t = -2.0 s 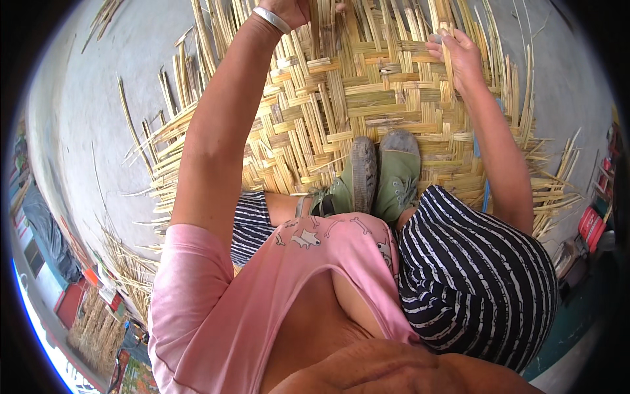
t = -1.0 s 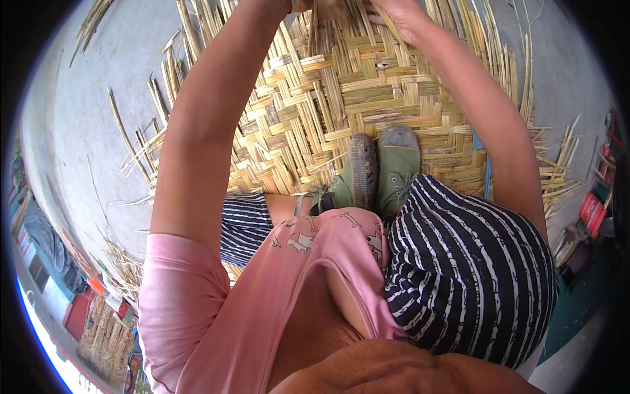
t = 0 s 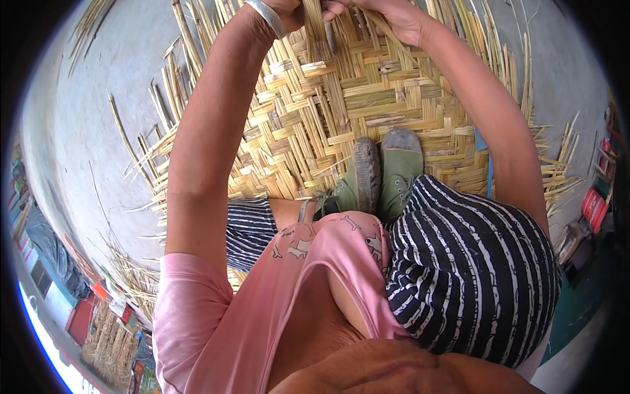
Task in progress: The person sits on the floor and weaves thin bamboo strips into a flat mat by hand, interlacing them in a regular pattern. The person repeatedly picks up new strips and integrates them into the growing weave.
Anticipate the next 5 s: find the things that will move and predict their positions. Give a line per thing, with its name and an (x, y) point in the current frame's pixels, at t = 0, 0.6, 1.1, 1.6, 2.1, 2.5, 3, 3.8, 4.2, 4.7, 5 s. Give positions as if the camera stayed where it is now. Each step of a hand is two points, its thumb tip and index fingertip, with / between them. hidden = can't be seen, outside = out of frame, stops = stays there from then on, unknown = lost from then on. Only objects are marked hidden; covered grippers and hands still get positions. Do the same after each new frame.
long flat bamboo strip: (385, 30) (387, 28) (391, 18) (393, 9) outside outside (337, 12) (298, 49) (293, 47) (306, 22) (312, 39)
bunch of bamboo strips: (315, 25) (322, 27) (327, 17) (329, 15) outside outside (319, 23) hidden hidden hidden hidden
left hand: outside outside outside outside outside outside (249, 21)/(255, 20) (247, 66)/(255, 64) (246, 60)/(253, 60) (250, 39)/(257, 43) (259, 51)/(265, 52)
right hand: outside (372, 4)/outside outside outside outside outside (384, 12)/(386, 11) (389, 21)/(405, 23) (397, 15)/(416, 15) (406, 5)/(422, 5) (409, 20)/(424, 20)

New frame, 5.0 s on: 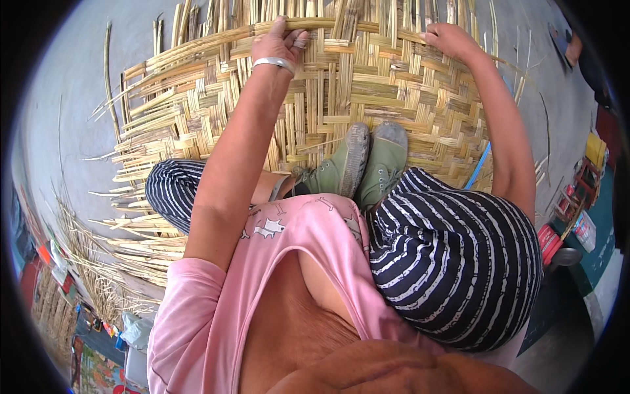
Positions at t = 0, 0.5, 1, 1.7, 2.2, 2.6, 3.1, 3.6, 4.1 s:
long flat bamboo strip: (330, 24) (325, 22) (321, 20) (321, 32) (293, 33) (310, 14) (326, 9) (331, 7) (331, 1)
left hand: (279, 18)/(283, 21) (268, 16)/(266, 19) (275, 9)/(275, 8) (268, 29)/(265, 37) (229, 38)/(242, 38) outside outside (312, 0)/(300, 0) outside
right hand: (420, 35)/(432, 39) (408, 30)/(425, 34) (409, 33)/(428, 39) (407, 37)/(421, 38) (323, 35)/(322, 22) (312, 26)/(322, 21) (324, 18)/(325, 18) (321, 17)/(328, 19) (321, 19)/(335, 23)

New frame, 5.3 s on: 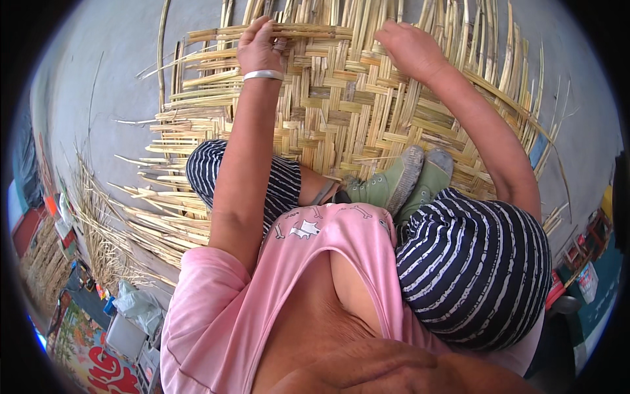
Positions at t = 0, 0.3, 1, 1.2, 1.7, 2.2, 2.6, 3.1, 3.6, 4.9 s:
long flat bamboo strip: (340, 33) (322, 33) (337, 15) (338, 16) (348, 16) (352, 14) (345, 16) (343, 18) (346, 26) (389, 44)
left hand: (271, 23)/(268, 17) (257, 26)/(263, 19) (307, 9)/(302, 10) (311, 8)/(303, 12) (328, 10)/(318, 8) (334, 6)/(327, 6) (326, 7)/(332, 8) (303, 3)/outside (287, 20)/(289, 14) (311, 29)/(310, 10)
right hand: (389, 45)/(376, 35) (338, 40)/(344, 30) (344, 26)/(347, 21) (345, 26)/(347, 21) (348, 26)/(353, 19) (349, 25)/(357, 19) (342, 29)/(348, 14) (336, 30)/(340, 24) (348, 34)/(347, 16) (362, 73)/(343, 54)

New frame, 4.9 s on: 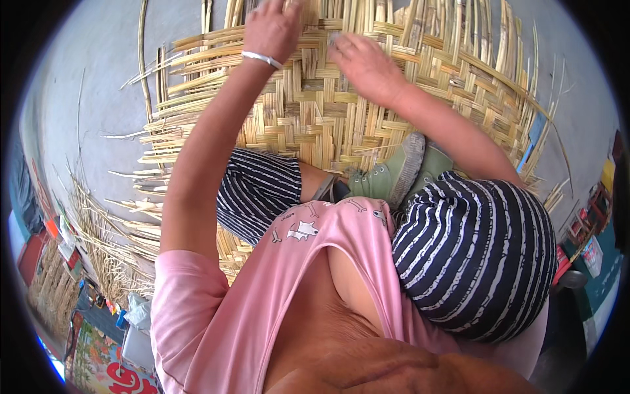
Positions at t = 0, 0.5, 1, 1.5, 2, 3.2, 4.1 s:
long flat bamboo strip: (379, 29) (379, 29) (463, 37) (484, 52) (548, 100) (553, 119) (548, 119)
left hand: (295, 20)/(293, 0) (365, 55)/(374, 28) (343, 53)/(362, 30) (347, 46)/(359, 27) (523, 75)/(521, 64) (534, 87)/(528, 88) (524, 95)/(517, 89)
right hand: (354, 61)/(332, 43) (491, 77)/(486, 73) (492, 42)/(488, 41) (504, 58)/(503, 60) (551, 96)/(546, 90) (564, 119)/(561, 115) (553, 114)/(547, 108)

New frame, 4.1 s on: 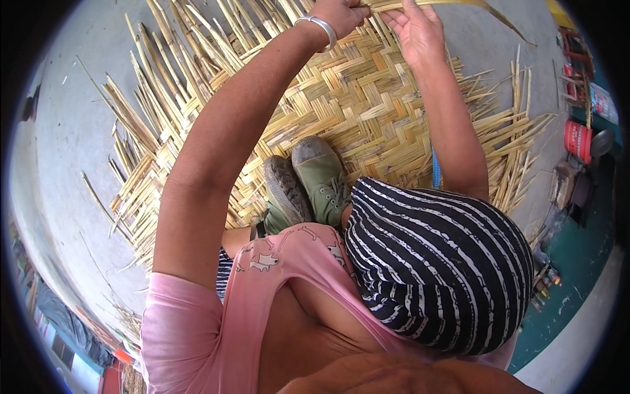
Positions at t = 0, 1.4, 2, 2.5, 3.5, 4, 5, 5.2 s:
long flat bamboo strip: (384, 6) (284, 53) (284, 53) (284, 53) (334, 22) (333, 31) stops
left hand: (366, 13)/(360, 15) (266, 34)/(260, 38) (269, 33)/(263, 36) (282, 39)/(282, 38) (317, 40)/(316, 27) (331, 25)/(323, 26) (313, 19)/(308, 16) (320, 23)/(314, 20)
right hand: outside (293, 19)/(298, 17) (293, 13)/(294, 14) (315, 10)/(314, 7) (359, 9)/(357, 8) outside (330, 8)/(325, 3) (333, 7)/(330, 1)

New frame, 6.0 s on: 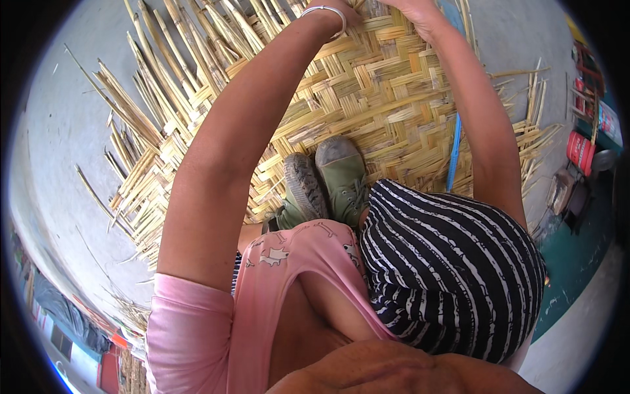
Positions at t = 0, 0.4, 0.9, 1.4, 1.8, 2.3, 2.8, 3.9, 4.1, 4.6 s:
long flat bamboo strip: (374, 24) (374, 24) (374, 24) (374, 24) (374, 24) (372, 22) (374, 1) (368, 26) stops
left hand: (358, 22)/(349, 16) (356, 20)/(348, 15) (346, 4)/outside (351, 9)/(350, 12) (347, 9)/(343, 6) (360, 26)/(355, 18) (359, 14)/(349, 10) (338, 22)/(339, 9) (349, 42)/(349, 20) (358, 41)/(346, 16)
right hand: outside outside outside outside outside outside outside outside stops

